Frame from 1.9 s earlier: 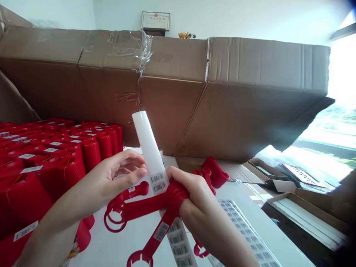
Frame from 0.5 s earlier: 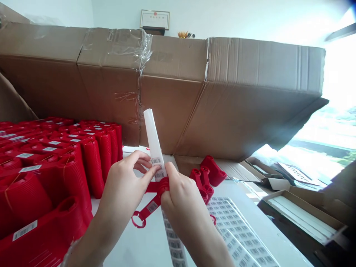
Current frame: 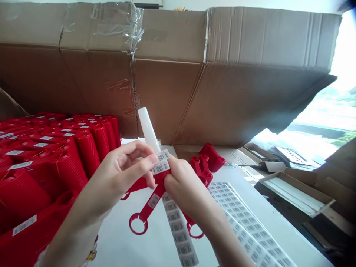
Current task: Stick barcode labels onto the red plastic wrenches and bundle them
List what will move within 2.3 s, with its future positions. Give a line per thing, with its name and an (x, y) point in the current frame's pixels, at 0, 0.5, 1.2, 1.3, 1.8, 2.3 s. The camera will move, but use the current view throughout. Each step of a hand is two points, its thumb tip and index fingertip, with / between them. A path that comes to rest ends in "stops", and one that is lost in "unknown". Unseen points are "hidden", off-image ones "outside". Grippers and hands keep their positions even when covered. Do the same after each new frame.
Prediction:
strip of barcode labels: (166, 185) (188, 162) (190, 157) (190, 157) (191, 155) (188, 151)
bunch of red plastic wrenches: (159, 189) (186, 172) (188, 174) (188, 174) (189, 174) (186, 172)
barcode label: (162, 156) (162, 168) (166, 169) (166, 169) (166, 169) (164, 166)
barcode label: (160, 168) (154, 210) (158, 209) (158, 209) (159, 208) (160, 194)
left hand: (159, 153)/(155, 160) (161, 161)/(157, 175) (166, 161)/(162, 173) (166, 161)/(162, 172) (167, 162)/(161, 174) (164, 160)/(153, 172)
right hand: (173, 177)/(168, 173) (194, 161)/(193, 163) (195, 164)/(197, 166) (195, 164)/(195, 166) (193, 164)/(198, 166) (193, 169)/(197, 168)

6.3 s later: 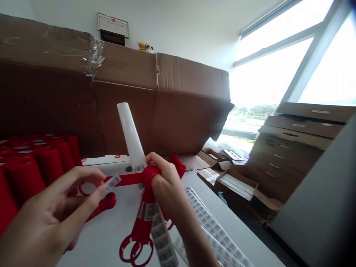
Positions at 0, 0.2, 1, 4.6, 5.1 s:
strip of barcode labels: (142, 178) (140, 178) (137, 185) (151, 169) (140, 172)
bunch of red plastic wrenches: (146, 189) (145, 191) (143, 195) (152, 177) (142, 183)
barcode label: (149, 212) (148, 214) (145, 219) hidden hidden
barcode label: hidden (115, 185) (116, 189) (133, 167) hidden
right hand: (149, 172)/(144, 175) (147, 171)/(141, 176) (142, 174)/(137, 182) (153, 161)/(150, 164) (147, 165)/(143, 168)

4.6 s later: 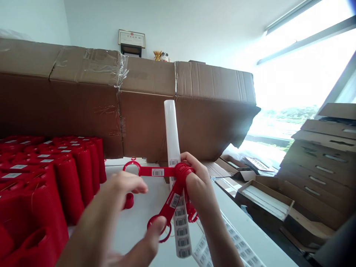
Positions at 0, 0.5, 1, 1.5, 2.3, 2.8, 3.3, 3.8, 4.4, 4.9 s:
strip of barcode labels: (176, 175) (167, 177) (175, 165) (177, 175) (161, 174) (145, 174) (146, 181) (147, 215) stops
bunch of red plastic wrenches: (176, 183) (168, 188) (173, 186) (176, 186) (182, 191) (169, 196) (165, 193) (158, 183) (152, 177) (147, 190)
right hand: (177, 168)/(174, 170) (172, 171)/(168, 174) (181, 170)/(176, 166) (183, 171)/(177, 167) (184, 175)/(176, 166) (165, 178)/(159, 173) unknown

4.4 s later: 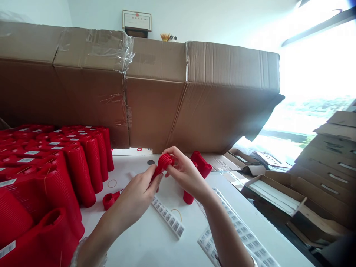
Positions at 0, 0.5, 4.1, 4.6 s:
bunch of red plastic wrenches: (160, 168) (153, 179) (121, 190) (121, 190)
bunch of red plastic wrenches: hidden hidden outside (157, 201)
left hand: (162, 171)/(160, 185) (155, 185)/(149, 198) unknown
right hand: (167, 163)/(162, 160) (158, 175)/(162, 178) unknown

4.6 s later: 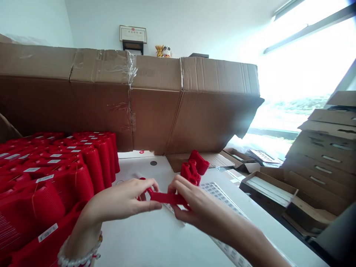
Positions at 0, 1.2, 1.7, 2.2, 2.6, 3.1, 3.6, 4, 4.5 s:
strip of barcode labels: (170, 210) (155, 198) (171, 184) (183, 157) (179, 154) (169, 156) (145, 152) (111, 136) (149, 155)
bunch of red plastic wrenches: (163, 197) (137, 137) (143, 145) (168, 177) (158, 172) (154, 188) (150, 192) (161, 176) (176, 173)
left hand: (162, 198)/(159, 197) (130, 146)/(139, 147) (134, 145)/(143, 156) (162, 166)/(157, 174) (158, 164)/(154, 170) (156, 169)/(154, 173) (155, 152)/(150, 152) (131, 138)/(117, 132) (147, 151)/(155, 151)
right hand: (177, 206)/(174, 202) (155, 193)/(158, 190) (161, 176)/(162, 176) (181, 146)/(176, 157) (178, 150)/(171, 157) (168, 165)/(165, 167) (160, 171)/(157, 170) (172, 157)/(167, 157) (193, 149)/(189, 150)

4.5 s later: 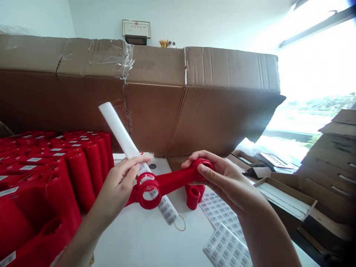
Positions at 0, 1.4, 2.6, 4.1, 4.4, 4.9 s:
strip of barcode labels: (139, 163) (130, 159) (138, 183) (173, 179) (175, 178) (187, 173)
bunch of red plastic wrenches: (175, 180) (153, 177) (193, 194) (173, 155) (177, 153) (194, 148)
left hand: (137, 159)/(148, 158) (140, 174)/(143, 169) (141, 161)/(147, 163) (175, 181)/(172, 189) (178, 185)/(173, 186) (179, 188)/(174, 186)
right hand: (195, 161)/(190, 160) (173, 164)/(165, 180) (206, 184)/(206, 187) (182, 154)/(184, 164) (187, 151)/(188, 162) (202, 149)/(204, 161)

